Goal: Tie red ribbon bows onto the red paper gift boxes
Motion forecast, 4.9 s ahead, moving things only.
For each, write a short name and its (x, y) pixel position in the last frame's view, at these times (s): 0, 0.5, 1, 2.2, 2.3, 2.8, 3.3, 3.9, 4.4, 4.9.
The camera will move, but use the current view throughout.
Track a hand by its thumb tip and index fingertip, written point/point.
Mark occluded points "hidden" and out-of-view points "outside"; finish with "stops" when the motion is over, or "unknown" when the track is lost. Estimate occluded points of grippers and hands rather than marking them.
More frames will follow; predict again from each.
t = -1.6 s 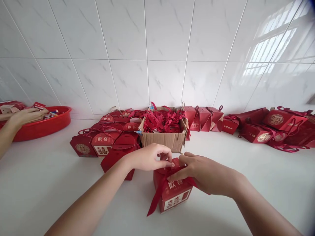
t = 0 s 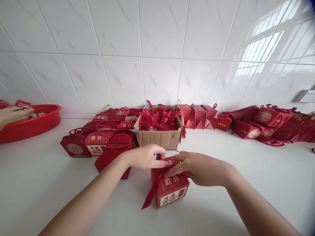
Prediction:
red satin ribbon bow: (166, 169) (172, 166) (175, 164) (175, 168) (175, 168) (176, 168) (177, 167) (177, 167) (180, 164) (182, 168)
left hand: (171, 165)/(159, 164) (176, 164)/(160, 161) (176, 166)/(164, 164) (177, 166)/(163, 166) (177, 168)/(164, 166) (178, 172)/(169, 168) (178, 169)/(164, 167) (179, 163)/(165, 167) (183, 165)/(177, 166) (183, 171)/(176, 172)
right hand: (189, 172)/(165, 179) (184, 162)/(179, 163) (188, 161)/(186, 164) (183, 163)/(173, 156) (183, 163)/(173, 155) (188, 163)/(182, 155) (189, 164)/(185, 169) (191, 165)/(185, 168) (190, 162)/(187, 163) (195, 163)/(197, 161)

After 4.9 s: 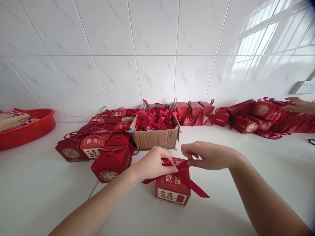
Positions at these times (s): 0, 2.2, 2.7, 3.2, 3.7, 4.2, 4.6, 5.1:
red gift box with cream label: (173, 184) hidden (187, 128) stops
red satin ribbon bow: (180, 167) hidden (187, 120) stops
left hand: (180, 171)/(173, 172) (164, 147)/(167, 158) (168, 151)/(169, 160) (171, 155)/(170, 164) (178, 173)/(177, 174) (171, 175)/(173, 163) (174, 193)/(168, 172) (177, 212)/(166, 178)

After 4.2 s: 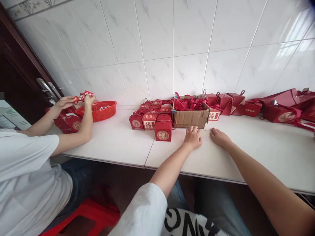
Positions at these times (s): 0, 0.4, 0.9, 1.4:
left hand: (201, 139)/(202, 133) (204, 148)/(198, 139) (207, 154)/(197, 141) (205, 163)/(202, 146)
right hand: (211, 134)/(209, 130) (210, 142)/(213, 137) (213, 150)/(217, 142) unknown

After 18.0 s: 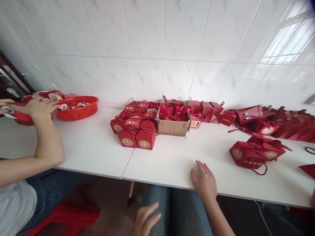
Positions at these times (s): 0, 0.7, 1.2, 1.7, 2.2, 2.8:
red gift box with gold emblem: (146, 138) (146, 138) (173, 145) stops
red satin ribbon: hidden hidden hidden (172, 114) (172, 110) (167, 110)
right hand: (194, 171)/(198, 162) (192, 172)/(196, 164) (192, 173)/(195, 164) (192, 169)/(193, 163) (199, 154)/(197, 153) (181, 109)/(171, 116)

